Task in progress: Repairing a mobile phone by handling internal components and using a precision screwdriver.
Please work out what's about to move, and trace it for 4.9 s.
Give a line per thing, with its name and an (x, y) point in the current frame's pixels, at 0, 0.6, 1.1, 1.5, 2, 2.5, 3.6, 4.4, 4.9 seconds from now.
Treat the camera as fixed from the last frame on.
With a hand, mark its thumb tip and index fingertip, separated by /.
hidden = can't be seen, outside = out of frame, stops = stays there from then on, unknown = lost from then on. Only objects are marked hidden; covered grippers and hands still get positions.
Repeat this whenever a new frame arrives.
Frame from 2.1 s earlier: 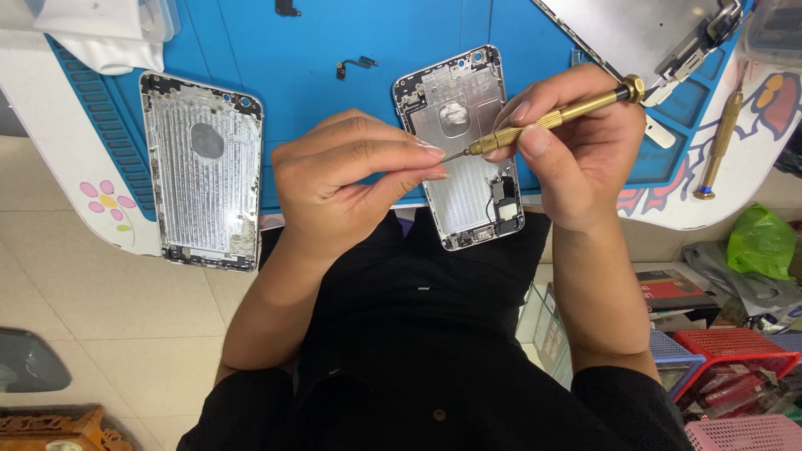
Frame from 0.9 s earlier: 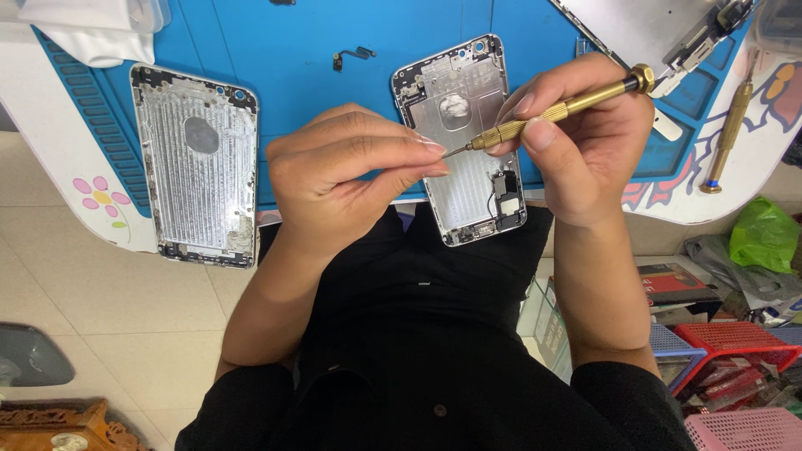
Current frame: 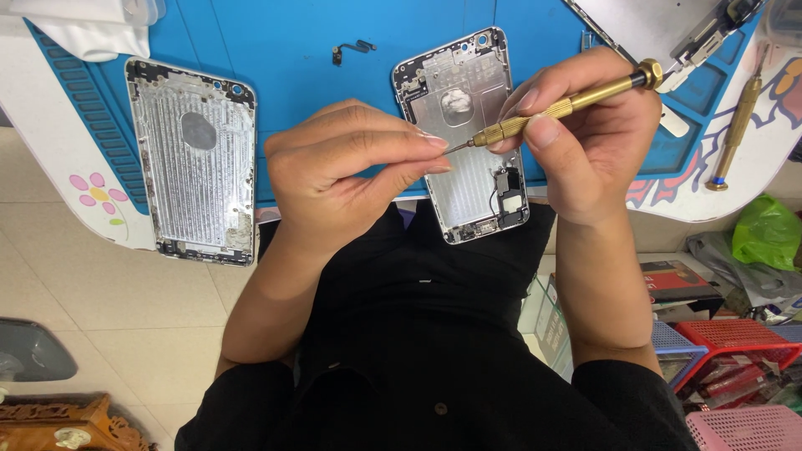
gold precision screwdriver: (560, 109) (587, 105) (559, 96) (577, 91) (590, 85) (495, 252) (518, 412) outside outside
small black flex cable: (352, 48) (352, 48) (352, 48) (368, 97) (386, 158) (433, 331) outside (452, 446) outside
left hand: (447, 159)/(433, 142) (389, 112)/(364, 76) (353, 61)/(333, 54) (349, 85)/(346, 83) (376, 163)/(375, 141) (422, 334)/(429, 319) (436, 442)/(422, 438) outside/(437, 425) outside
right hand: (539, 120)/(541, 107) (572, 114)/(576, 101) (559, 100)/(566, 93) (563, 89)/(577, 76) (605, 115)/(561, 91) (444, 298)/(463, 275) (466, 435)/(488, 414) outside outside

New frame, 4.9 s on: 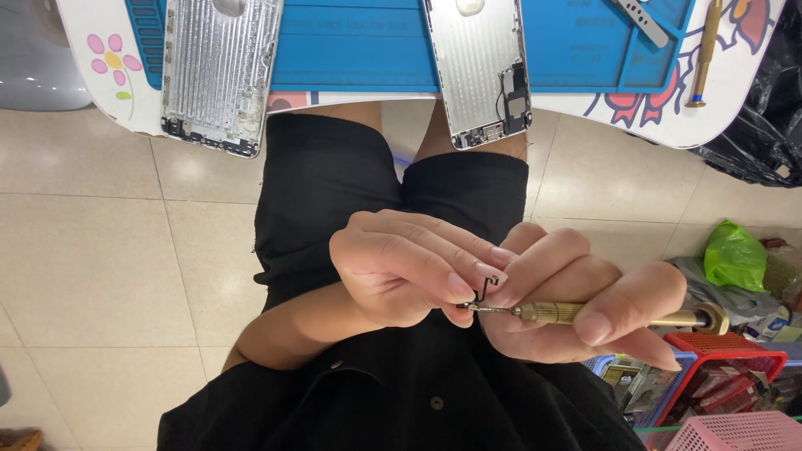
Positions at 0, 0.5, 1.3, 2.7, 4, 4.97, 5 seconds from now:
gold precision screwdriver: (576, 313) (574, 316) (568, 303) (501, 244) (524, 198) (512, 108) (507, 111)
silver phone back housing with speaker: (477, 48) (477, 48) (477, 48) (477, 48) (477, 48) (472, 19) (468, 23)
small black flex cable: (482, 292) (481, 288) (485, 278) (457, 221) (491, 166) (490, 79) (484, 85)
left hand: (466, 314)/(458, 285) (466, 314)/(456, 281) (472, 288)/(460, 271) (452, 240)/(443, 215) (428, 26)/outside outside outside
right hand: (678, 361)/(598, 311) (667, 365)/(590, 313) (658, 350)/(585, 301) (480, 239)/(484, 219) (518, 198)/(525, 182) (500, 107)/(514, 92) (496, 108)/(511, 92)

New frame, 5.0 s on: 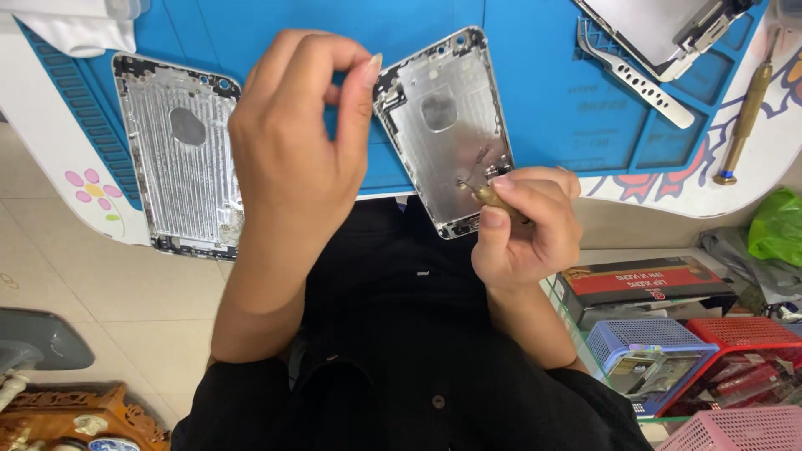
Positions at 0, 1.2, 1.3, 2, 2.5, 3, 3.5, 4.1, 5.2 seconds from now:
gold precision screwdriver: (499, 203) (543, 353) (540, 366) (513, 404) (499, 408) (536, 304) (534, 134) (505, 129) (581, 147)
silver phone back housing with speaker: (446, 134) (447, 386) (446, 407) (445, 406) (448, 403) (462, 335) (467, 153) (453, 130) (475, 142)
small black flex cable: (474, 169) (473, 304) (474, 316) (439, 366) (426, 376) (457, 260) (445, 87) (416, 115) (427, 98)
left hand: (371, 66)/(360, 66) (365, 368)/(394, 236) (391, 429)/(382, 292) (415, 427)/(406, 337) (419, 428)/(410, 336) (432, 356)/(410, 228) (437, 194)/(405, 64) (448, 140)/(419, 84) (399, 84)/(386, 92)
right hand: (485, 201)/(505, 180) (534, 359)/(545, 329) (532, 374)/(540, 344) (503, 410)/(522, 391) (492, 407)/(512, 398) (522, 305)/(538, 292) (522, 135)/(530, 115) (495, 130)/(514, 113) (579, 161)/(594, 149)

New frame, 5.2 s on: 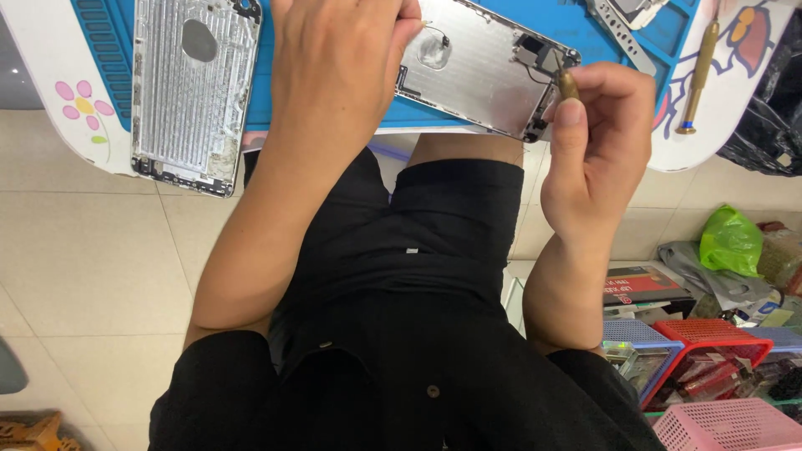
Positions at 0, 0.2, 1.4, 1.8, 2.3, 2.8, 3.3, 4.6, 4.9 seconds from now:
gold precision screwdriver: (568, 88) (594, 105) (614, 207) (596, 226) (569, 202) (543, 184) (514, 194) (641, 112) (638, 111)
silver phone back housing with speaker: (476, 65) (476, 65) (476, 65) (476, 65) (476, 65) (476, 65) (476, 65) (502, 33) (507, 49)
small black flex cable: (437, 34) (441, 38) (550, 209) (536, 219) (503, 187) (465, 204) (447, 188) (585, 54) hidden
left hand: (413, 21)/(402, 25) (413, 20)/(402, 25) (552, 253)/(552, 239) (538, 268)/(541, 252) (503, 234)/(506, 222) (457, 213)/(459, 203) (443, 225)/(439, 210) (428, 96)/(415, 9) (454, 49)/outside
right hand: (566, 99)/(578, 91) (555, 113)/(568, 93) (568, 187)/(555, 180) (551, 205)/(538, 193) (521, 183)/(512, 170) (490, 169)/(487, 161) (456, 195)/(461, 180) (587, 68)/(591, 63) (584, 73)/(588, 68)

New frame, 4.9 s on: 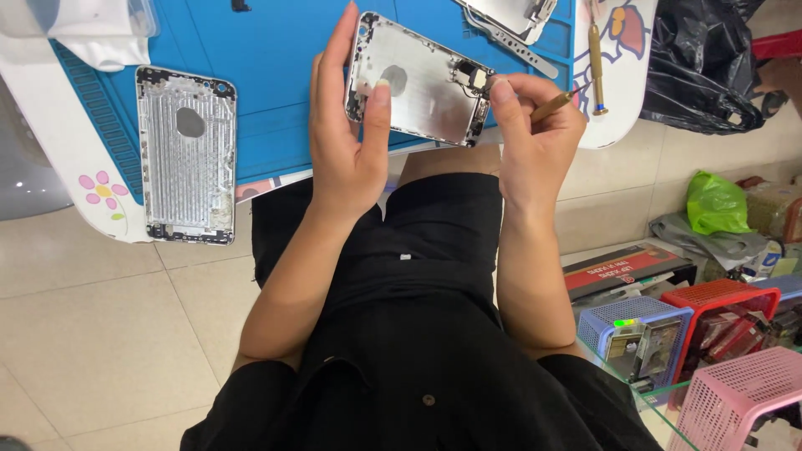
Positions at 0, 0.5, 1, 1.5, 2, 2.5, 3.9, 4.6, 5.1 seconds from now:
gold precision screwdriver: (549, 108) (535, 127) (454, 243) (458, 259) (447, 244) (463, 275) (452, 283) (443, 286) (443, 284)
silver phone back housing with speaker: (421, 80) (414, 102) (439, 206) (444, 210) (440, 212) (437, 214) (440, 216) (446, 215) (447, 216)
left hand: (384, 87)/(350, 26) (377, 126)/(353, 20) (392, 311)/(355, 155) (413, 312)/(354, 174) (424, 315)/(352, 182) (421, 322)/(347, 180) (428, 329)/(368, 173) (425, 328)/(377, 171) (425, 329)/(382, 170)
right hand: (499, 86)/(502, 82) (477, 109)/(480, 106) (390, 231)/(403, 226) (395, 257)/(402, 247) (390, 239)/(402, 233) (404, 256)/(401, 233) (415, 259)/(392, 251) (407, 276)/(392, 250) (407, 264)/(390, 246)

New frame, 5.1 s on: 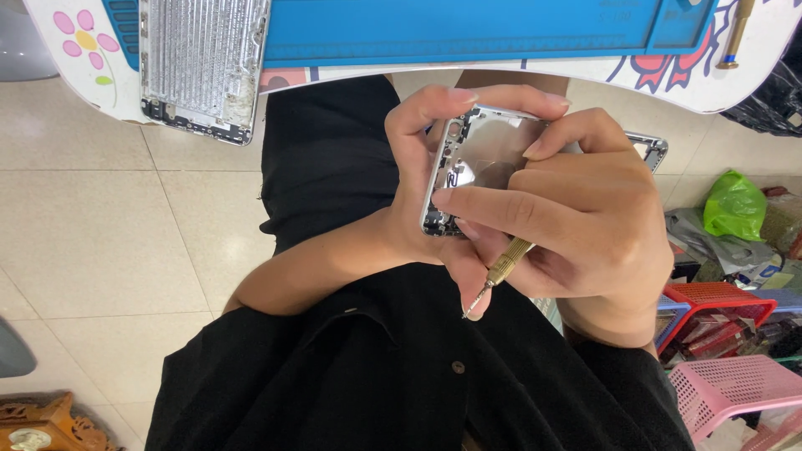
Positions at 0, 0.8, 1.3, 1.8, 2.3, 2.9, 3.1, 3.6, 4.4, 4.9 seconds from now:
gold precision screwdriver: (508, 261) (492, 263) (490, 269) (485, 260) (482, 257) (482, 253) (483, 249) (485, 236) (476, 217) (474, 221)
silver phone back housing with speaker: (526, 175) (550, 190) (549, 197) (549, 195) (545, 194) (548, 191) (548, 191) (547, 185) (543, 175) (542, 182)
small black flex cable: (451, 178) (433, 193) (438, 212) (440, 212) (438, 211) (443, 208) (444, 210) (444, 201) (437, 178) (440, 184)
left hand: (468, 308)/(461, 97) (432, 324)/(434, 110) (452, 335)/(447, 148) (458, 329)/(447, 149) (454, 325)/(448, 151) (457, 334)/(453, 147) (466, 335)/(455, 141) (473, 332)/(457, 131) (461, 299)/(445, 101) (461, 302)/(447, 102)
right hand: (461, 227)/(450, 202) (495, 267)/(524, 242) (506, 282)/(507, 252) (502, 270)/(501, 246) (497, 268)/(500, 239) (498, 261)/(500, 236) (482, 264)/(507, 233) (484, 271)/(512, 216) (486, 234)/(498, 219) (496, 233)/(493, 217)

